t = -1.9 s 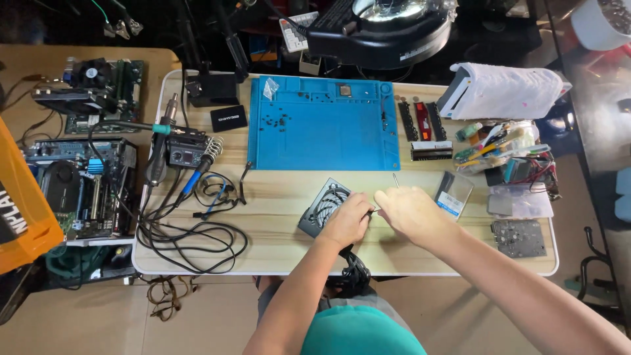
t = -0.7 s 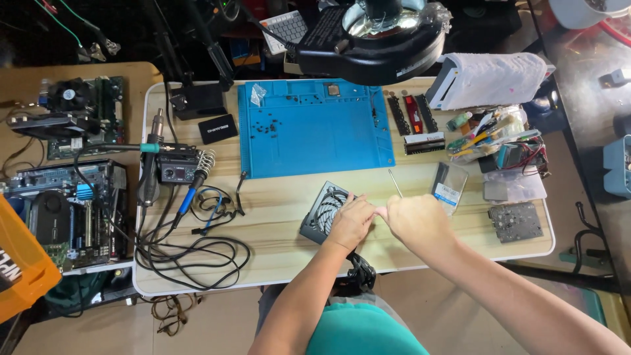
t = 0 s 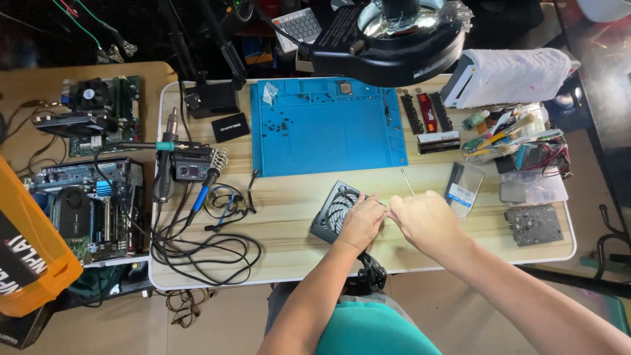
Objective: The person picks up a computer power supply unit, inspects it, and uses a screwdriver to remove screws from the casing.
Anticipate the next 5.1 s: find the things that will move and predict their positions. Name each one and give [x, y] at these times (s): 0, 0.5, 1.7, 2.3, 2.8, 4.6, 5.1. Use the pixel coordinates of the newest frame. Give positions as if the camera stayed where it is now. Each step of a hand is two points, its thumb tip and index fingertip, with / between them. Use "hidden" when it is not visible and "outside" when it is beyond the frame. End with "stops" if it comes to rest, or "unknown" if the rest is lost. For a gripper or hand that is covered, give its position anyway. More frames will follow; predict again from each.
black power supply unit with fan: [339, 213] [339, 213] [339, 213] [341, 213] [343, 213] [355, 214] [362, 219]
left hand: [390, 213]/[386, 211] [388, 213]/[383, 212] [385, 213]/[380, 208] [382, 213]/[377, 210] [383, 212]/[378, 209] [380, 205]/[374, 204] [364, 166]/[362, 171]
right hand: [395, 212]/[403, 214] [397, 214]/[401, 217] [388, 219]/[390, 218] [395, 207]/[397, 209] [394, 211]/[398, 213] [440, 188]/[418, 187] unknown

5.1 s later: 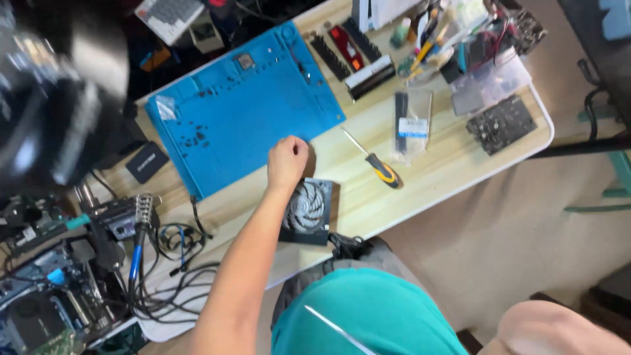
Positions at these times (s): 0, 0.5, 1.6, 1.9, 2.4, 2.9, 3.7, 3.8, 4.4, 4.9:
black power supply unit with fan: [307, 210] [307, 210] [297, 217] [296, 217] [298, 216] [301, 212] [304, 209] [305, 209] [305, 212] [311, 215]
thin red-handled screwdriver: hidden hidden [275, 192] [272, 194] [269, 194] hidden hidden hidden hidden [359, 158]
left hand: [303, 143]/[304, 148] [307, 123]/[307, 126] [273, 199]/[272, 182] [273, 200]/[273, 182] [277, 201]/[273, 183] [313, 215]/[271, 189] [317, 212]/[276, 188] [317, 212]/[276, 187] [293, 198]/[277, 179] [294, 200]/[280, 184]

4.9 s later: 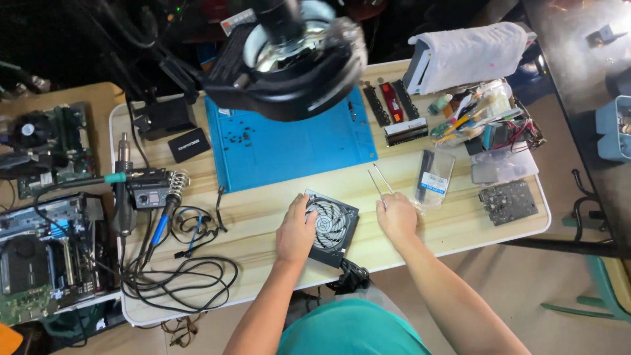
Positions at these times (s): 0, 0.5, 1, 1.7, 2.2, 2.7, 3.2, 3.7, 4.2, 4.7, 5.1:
thin red-handled screwdriver: [379, 191] [381, 205] stops
yellow and black screwdriver: [388, 186] [394, 197] [403, 188] [318, 195] [313, 192] [302, 193] [308, 197] [311, 193] [309, 191] [301, 197] [331, 189]
left hand: [315, 212]/[305, 194] [315, 211]/[305, 195] [314, 209]/[300, 197] [308, 207]/[305, 190] [309, 209]/[306, 190] [313, 209]/[305, 192] [314, 208]/[308, 194] [312, 209]/[306, 195] [319, 209]/[308, 195] [319, 208]/[309, 195] [309, 213]/[298, 205]
right hand: [379, 203]/[383, 202] [393, 214]/[404, 202] [415, 214]/[425, 199] [318, 204]/[322, 179] [309, 199]/[319, 176] [310, 197]/[312, 181] [325, 203]/[317, 189] [315, 199]/[328, 187] [334, 187]/[314, 182] [326, 201]/[323, 194] [353, 194]/[351, 182]

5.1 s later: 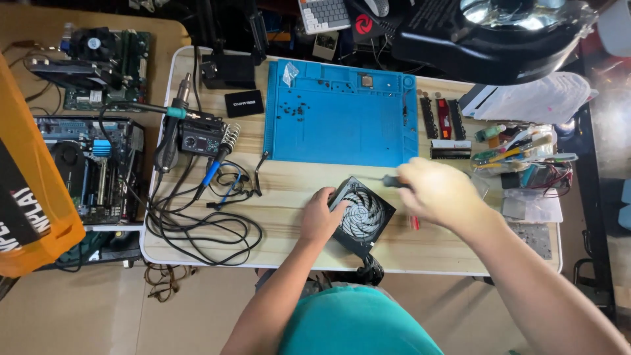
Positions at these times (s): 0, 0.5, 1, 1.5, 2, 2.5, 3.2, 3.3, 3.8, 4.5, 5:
black power supply unit with fan: [360, 216] [356, 219] [354, 220] [356, 221] [346, 227] [357, 230] [359, 234] [359, 234] [364, 243] [357, 246] [357, 246]
thin red-handled screwdriver: [414, 219] [414, 219] [414, 219] [424, 207] [401, 214] [401, 210] [409, 248] [408, 249] [424, 251] [422, 259] [412, 255]
yellow and black screwdriver: [390, 181] [437, 211] [432, 214] stops
left hand: [347, 202]/[334, 192] [339, 222]/[316, 220] [336, 221]/[312, 218] [337, 226]/[316, 219] [334, 241]/[312, 206] [374, 222]/[340, 194] [377, 223]/[342, 196] [377, 223]/[341, 196] [380, 241]/[348, 208] [375, 248]/[346, 216] [373, 247]/[346, 215]
right hand: [405, 192]/[404, 181] [432, 233]/[444, 219] [403, 226]/[409, 217] [412, 226]/[409, 222] [385, 234]/[381, 227] [385, 224]/[379, 217] [389, 262]/[381, 256] [389, 262]/[380, 258] [407, 267]/[397, 265] [408, 272]/[391, 269] [405, 271]/[388, 266]

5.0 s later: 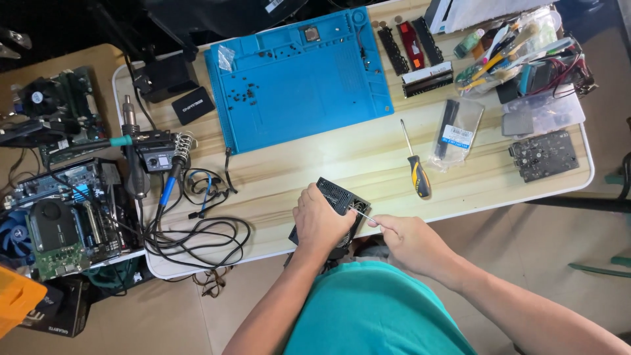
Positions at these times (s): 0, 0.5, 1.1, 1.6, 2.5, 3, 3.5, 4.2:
thin red-handled screwdriver: [371, 219] [389, 226] [389, 222] [382, 216] stops
right hand: [387, 230]/[371, 229] [394, 226]/[378, 228] [397, 222]/[388, 228] [387, 221]/[389, 224] [391, 231]/[406, 239] [394, 228]/[392, 239] [394, 223]/[384, 229] [395, 225]/[391, 235]

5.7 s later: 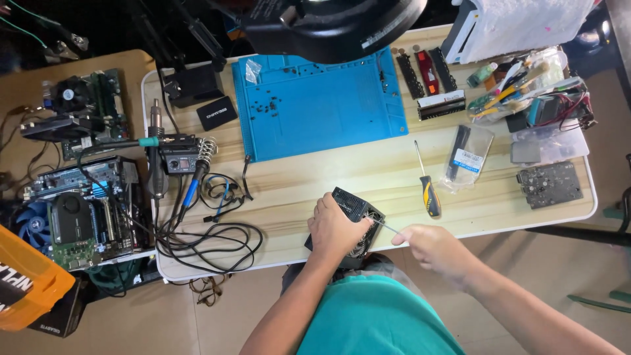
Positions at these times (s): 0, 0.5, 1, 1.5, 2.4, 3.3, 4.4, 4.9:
right hand: [405, 235]/[394, 238] [410, 246]/[404, 240] [415, 246]/[424, 249] [406, 248]/[412, 248] [408, 239]/[403, 249] [393, 234]/[392, 239] [371, 216]/[372, 223] [372, 214]/[372, 221]

